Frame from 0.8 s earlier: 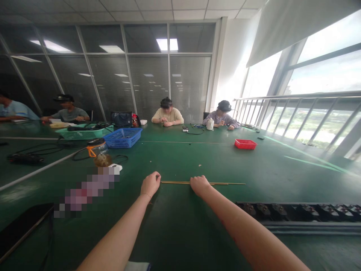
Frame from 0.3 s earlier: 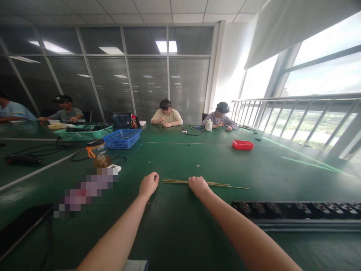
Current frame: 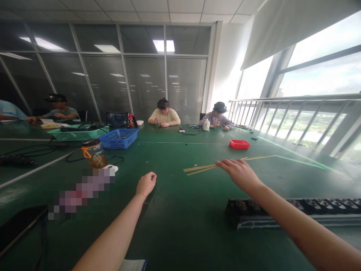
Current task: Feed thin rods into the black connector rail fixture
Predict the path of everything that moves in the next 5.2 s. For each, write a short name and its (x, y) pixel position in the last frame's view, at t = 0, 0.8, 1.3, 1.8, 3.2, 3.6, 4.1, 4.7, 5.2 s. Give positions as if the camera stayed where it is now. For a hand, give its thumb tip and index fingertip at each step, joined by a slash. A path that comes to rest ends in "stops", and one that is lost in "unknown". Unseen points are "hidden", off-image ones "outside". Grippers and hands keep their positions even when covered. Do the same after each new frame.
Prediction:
long black connector rail: (313, 211) (313, 211) (313, 211) (313, 211) (254, 205) (253, 205) (250, 203) stops
long thin brass rod: (231, 162) (322, 201) (313, 200) (301, 200) (224, 197) (221, 194) (200, 182) stops
medium thin brass rod: (223, 164) (297, 202) (288, 202) (210, 196) (210, 196) (210, 196) (210, 196) (208, 197) (193, 185)
short thin brass rod: (213, 167) (282, 203) (273, 203) (198, 198) stops
left hand: (155, 177)/(157, 178) (157, 176)/(157, 178) (157, 177)/(158, 178) (157, 176)/(158, 178) (183, 196)/(182, 198) (181, 188)/(180, 190) (170, 181)/(170, 184) (183, 196)/(181, 198) (171, 184)/(170, 185)
right hand: (230, 171)/(217, 164) (306, 213)/(282, 198) (298, 219)/(274, 197) (291, 232)/(280, 210) (203, 213)/(207, 215) stops

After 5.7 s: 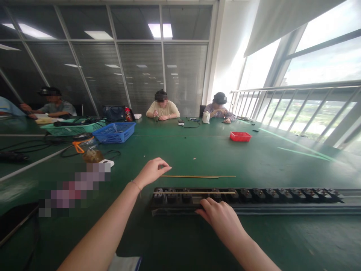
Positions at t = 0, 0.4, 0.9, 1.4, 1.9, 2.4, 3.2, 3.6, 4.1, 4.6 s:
long black connector rail: (250, 200) (250, 200) (249, 200) (250, 199) (250, 200) (250, 200) (263, 201) (311, 203) (336, 207) outside
short thin brass rod: (195, 193) (202, 190) (182, 172) (186, 174) (182, 172) (183, 175) (183, 177) (184, 178) (184, 179) (180, 180)
left hand: (170, 171)/(169, 171) (177, 180)/(176, 182) (168, 177)/(167, 178) (169, 177)/(170, 178) (166, 176)/(167, 175) (166, 177)/(167, 179) (166, 177)/(166, 179) (166, 178)/(167, 179) (168, 179)/(168, 181) (149, 170)/(151, 171)
right hand: (201, 209)/(205, 209) (201, 208)/(205, 209) (201, 209)/(204, 209) (201, 209)/(204, 209) (201, 209)/(204, 209) (201, 209)/(204, 209) (213, 207)/(216, 209) (259, 211)/(257, 209) unknown

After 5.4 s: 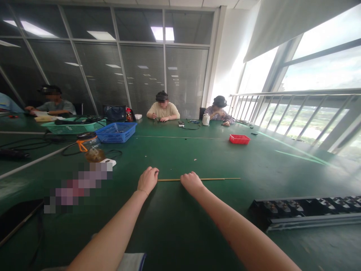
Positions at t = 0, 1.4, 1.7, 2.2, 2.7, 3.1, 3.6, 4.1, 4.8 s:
long black connector rail: (324, 212) (324, 212) (324, 212) (324, 212) (326, 209) (328, 206) (268, 201) (257, 199) (257, 199)
long thin brass rod: (202, 179) (336, 204) (343, 204) (330, 202) (330, 202) (330, 202) (330, 202) (330, 202) (224, 177)
medium thin brass rod: (191, 179) (316, 205) (322, 205) (216, 189) stops
short thin brass rod: (180, 180) (298, 206) (305, 207) (207, 191) stops
left hand: (157, 173)/(159, 173) (159, 172)/(160, 173) (159, 172)/(161, 173) (158, 173)/(161, 173) (159, 173)/(160, 173) (158, 173)/(161, 173) (159, 173)/(161, 173) (176, 180)/(174, 183) (175, 171)/(173, 174)
right hand: (180, 186)/(181, 179) (324, 219)/(302, 198) (318, 220)/(301, 197) (317, 219)/(310, 195) unknown

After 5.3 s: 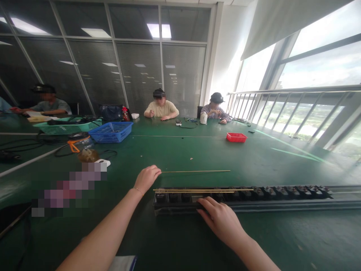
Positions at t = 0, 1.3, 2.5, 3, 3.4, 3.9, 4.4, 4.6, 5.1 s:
medium thin brass rod: (204, 190) (202, 176) (186, 173) stops
short thin brass rod: (194, 191) (194, 191) (194, 191) (194, 191) (194, 192) (185, 174) (180, 174) stops
left hand: (160, 172)/(161, 175) (165, 171)/(164, 176) (161, 173)/(162, 176) (158, 163)/(159, 164) (170, 192)/(170, 196) (164, 173)/(165, 177) (161, 174)/(162, 173) (157, 172)/(156, 169) (151, 170)/(149, 170)

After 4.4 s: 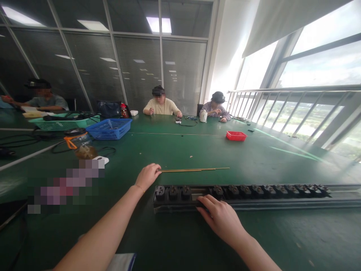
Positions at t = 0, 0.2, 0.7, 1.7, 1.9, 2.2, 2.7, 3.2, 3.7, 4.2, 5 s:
long black connector rail: (248, 197) (247, 198) (247, 198) (330, 197) (329, 199) (342, 199) stops
long thin brass rod: (192, 169) (192, 169) (192, 169) (192, 169) (192, 169) (192, 169) (192, 170) (194, 162) (300, 184) (318, 188) (315, 187)
medium thin brass rod: (185, 171) (185, 171) (185, 171) (185, 171) (185, 171) (185, 171) (183, 171) (187, 162) (290, 186) (299, 190) (300, 189)
short thin brass rod: (179, 172) (177, 172) (177, 172) (177, 172) (177, 172) (177, 172) (172, 172) (179, 162) (283, 187) (286, 191) (288, 191)
left hand: (161, 171)/(161, 171) (156, 169)/(156, 167) (150, 168)/(148, 167) (146, 168)/(147, 168) (147, 168)/(148, 169) (148, 169)/(148, 170) (148, 170)/(149, 170) stops
right hand: (201, 207)/(198, 200) (201, 207)/(197, 201) (200, 206)/(198, 200) (294, 209)/(287, 200) (303, 208)/(299, 202) (227, 174)/(226, 175) (172, 180)/(173, 173) (188, 168)/(181, 162) (305, 191)/(287, 180) (305, 202)/(285, 185) (303, 205)/(287, 186)

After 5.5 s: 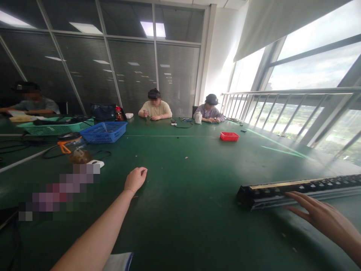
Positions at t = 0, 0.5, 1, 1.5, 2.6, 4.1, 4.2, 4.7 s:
long black connector rail: (313, 190) (284, 191) (247, 192) (227, 193) stops
long thin brass rod: (293, 182) (293, 182) (293, 182) (293, 182) (202, 183) (186, 173) stops
medium thin brass rod: (282, 184) (282, 184) (282, 184) (282, 184) (282, 184) (282, 184) (282, 184) (192, 184)
left hand: (146, 171)/(147, 172) (147, 171)/(148, 172) (147, 171)/(148, 172) (152, 169)/(153, 171) (159, 185)/(157, 187) (153, 170)/(156, 170) (155, 168)/(156, 168) (158, 187)/(155, 189)

